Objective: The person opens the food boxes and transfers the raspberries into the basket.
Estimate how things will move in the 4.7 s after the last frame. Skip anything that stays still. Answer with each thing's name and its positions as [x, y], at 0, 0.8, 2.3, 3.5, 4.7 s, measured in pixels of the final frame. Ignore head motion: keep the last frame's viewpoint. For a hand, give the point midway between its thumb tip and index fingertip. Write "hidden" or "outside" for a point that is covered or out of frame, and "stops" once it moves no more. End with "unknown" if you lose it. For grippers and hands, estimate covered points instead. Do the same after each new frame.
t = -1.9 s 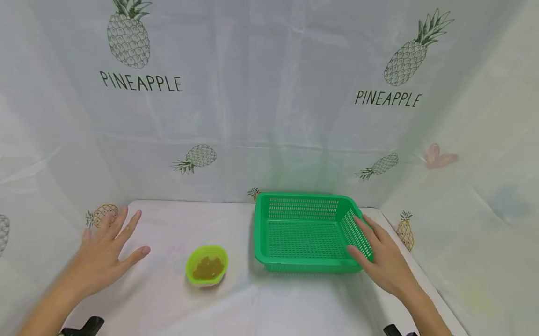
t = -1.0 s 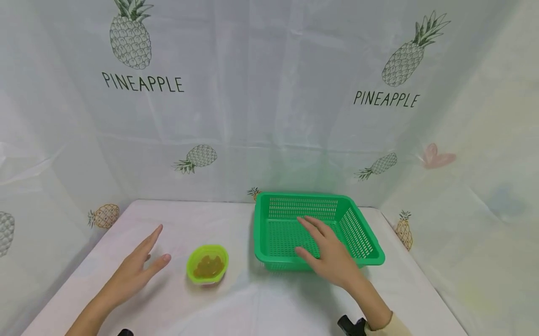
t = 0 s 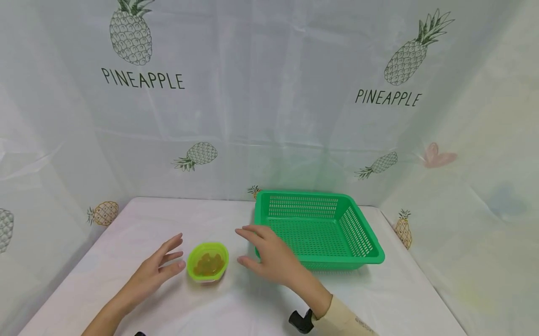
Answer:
left hand: [180, 250] [183, 256] [194, 265] stops
right hand: [236, 248] [216, 264] [216, 281] [215, 278] [216, 276]

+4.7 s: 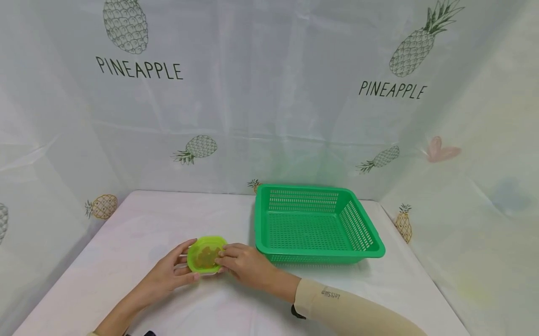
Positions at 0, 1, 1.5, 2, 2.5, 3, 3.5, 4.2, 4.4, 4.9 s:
lime green plastic lid: [207, 254] [207, 254] [208, 254] [202, 248] [198, 240] [205, 224] [214, 220] [222, 228] stops
right hand: [216, 270] [215, 271] [214, 271] [208, 269] [204, 258] [217, 230] [227, 222] [234, 232] [233, 232] [229, 235]

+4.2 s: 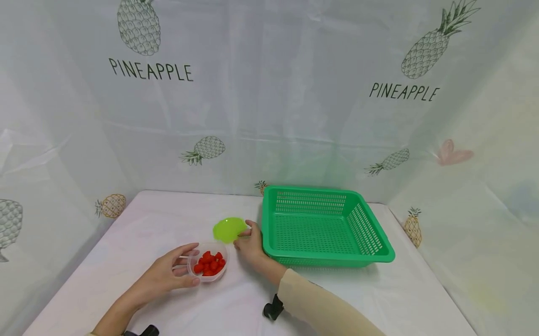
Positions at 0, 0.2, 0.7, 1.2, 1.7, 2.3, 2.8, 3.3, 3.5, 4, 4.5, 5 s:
red raspberry: hidden hidden hidden hidden hidden hidden [212, 257] [211, 258] [210, 258] [218, 248] [257, 207] [283, 187]
right hand: [241, 233] [240, 234] [236, 236] [229, 240] [217, 246] [208, 257] [206, 262] [205, 262] [204, 263] [217, 251] [257, 211] [285, 190]

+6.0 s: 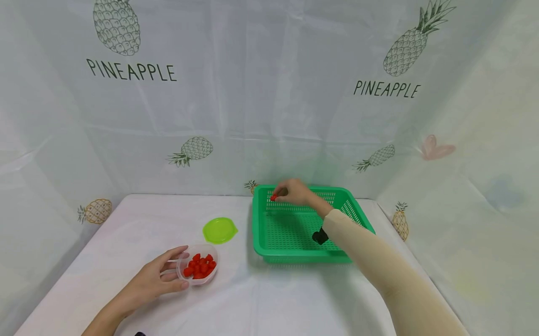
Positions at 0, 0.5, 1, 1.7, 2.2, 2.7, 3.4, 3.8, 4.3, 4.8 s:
red raspberry: [274, 198] [273, 204] [273, 210] [273, 217] [274, 218] stops
right hand: [276, 199] [274, 206] [274, 212] [275, 219] [276, 220] [275, 222] [271, 203] [243, 217] [216, 241] [204, 256]

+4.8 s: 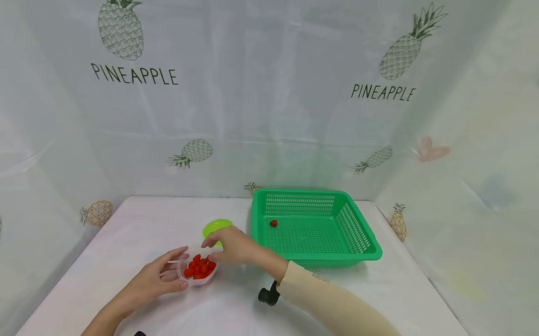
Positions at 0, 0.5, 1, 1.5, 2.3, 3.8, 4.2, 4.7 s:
red raspberry: hidden hidden hidden [202, 266] [201, 266] [284, 216] [288, 218] [293, 217]
right hand: [204, 256] [202, 265] [200, 270] [200, 273] [200, 273] [284, 219] [288, 220] [295, 219]

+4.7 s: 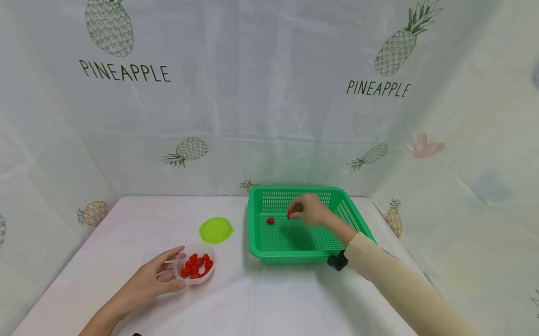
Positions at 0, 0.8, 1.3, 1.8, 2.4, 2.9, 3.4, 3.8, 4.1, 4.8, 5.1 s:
right hand: [291, 217] [289, 209] [287, 218] [284, 222] [279, 204] [242, 216] [205, 248] [194, 261] [189, 267] [183, 273] [182, 276]

